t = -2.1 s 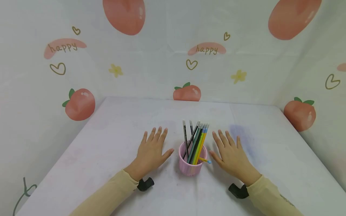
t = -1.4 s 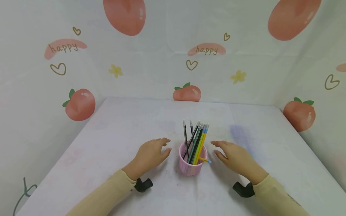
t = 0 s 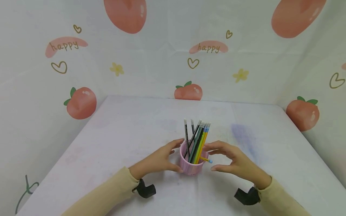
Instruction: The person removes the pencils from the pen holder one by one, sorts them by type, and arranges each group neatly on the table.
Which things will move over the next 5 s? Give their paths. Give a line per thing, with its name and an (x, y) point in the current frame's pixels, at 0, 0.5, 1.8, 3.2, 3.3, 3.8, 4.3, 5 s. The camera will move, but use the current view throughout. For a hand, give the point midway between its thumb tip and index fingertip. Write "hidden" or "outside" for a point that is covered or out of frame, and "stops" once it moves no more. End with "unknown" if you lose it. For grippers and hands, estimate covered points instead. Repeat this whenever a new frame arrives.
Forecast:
yellow pencil with blue eraser: (205, 160) (205, 160) (206, 159) (208, 156) (212, 153) (242, 119) (226, 123) (217, 140)
left hand: (182, 155) (186, 157) (187, 160) stops
right hand: (207, 160) (205, 159) (203, 161) (209, 158) (213, 153) (244, 114) (226, 112) (215, 128)

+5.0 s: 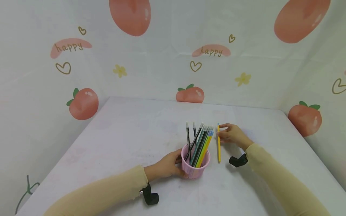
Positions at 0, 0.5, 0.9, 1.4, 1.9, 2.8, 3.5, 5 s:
yellow pencil with blue eraser: (205, 150) (205, 150) (205, 150) (205, 150) (205, 150) (205, 150) (205, 150) (210, 144)
right hand: (217, 131) (215, 135) (214, 136) (214, 136) (213, 136) (219, 123) (213, 135) (215, 133)

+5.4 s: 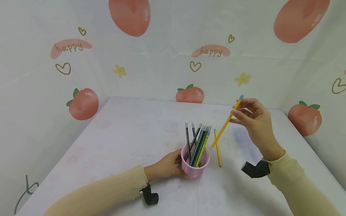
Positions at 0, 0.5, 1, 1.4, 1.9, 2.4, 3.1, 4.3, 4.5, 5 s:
yellow pencil with blue eraser: (227, 122) (233, 124) (228, 141) (225, 147) (223, 149) stops
right hand: (235, 109) (236, 105) (226, 125) (220, 132) (218, 134) (217, 134) (218, 135) (222, 122) (222, 120) (214, 134)

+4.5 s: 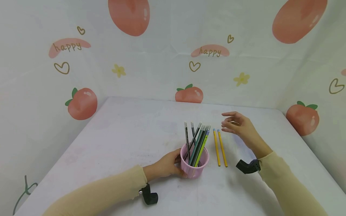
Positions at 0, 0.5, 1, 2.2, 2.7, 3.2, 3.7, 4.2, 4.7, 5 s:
lime green pencil: (202, 149) (202, 149) (203, 149) (203, 149) (227, 123) (233, 124) (230, 141) (228, 147) stops
right hand: (221, 120) (213, 134) (207, 137) (207, 135) (237, 104) (234, 104) (227, 123) (223, 131) stops

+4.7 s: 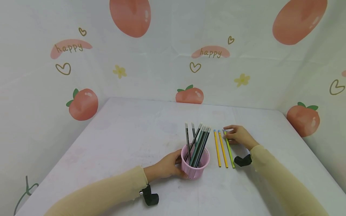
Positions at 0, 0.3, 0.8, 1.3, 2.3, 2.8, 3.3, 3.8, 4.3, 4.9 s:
left hand: (188, 165) (188, 165) (188, 164) (187, 165) (188, 164) (188, 165) (188, 165) (188, 164) (187, 165) (178, 130)
right hand: (223, 134) (222, 134) (222, 135) (223, 134) (217, 130) (201, 156) (196, 163) (194, 165) stops

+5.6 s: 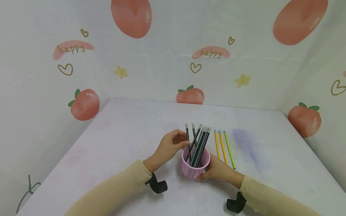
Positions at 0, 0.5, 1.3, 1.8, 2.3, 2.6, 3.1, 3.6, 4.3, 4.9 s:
black striped pencil: (189, 145) (182, 132) (166, 141) (166, 153) (167, 153) (166, 154) (166, 157) stops
left hand: (187, 141) (179, 125) (165, 128) (167, 142) (168, 143) (168, 143) (167, 139) (179, 124) (194, 142) (197, 147)

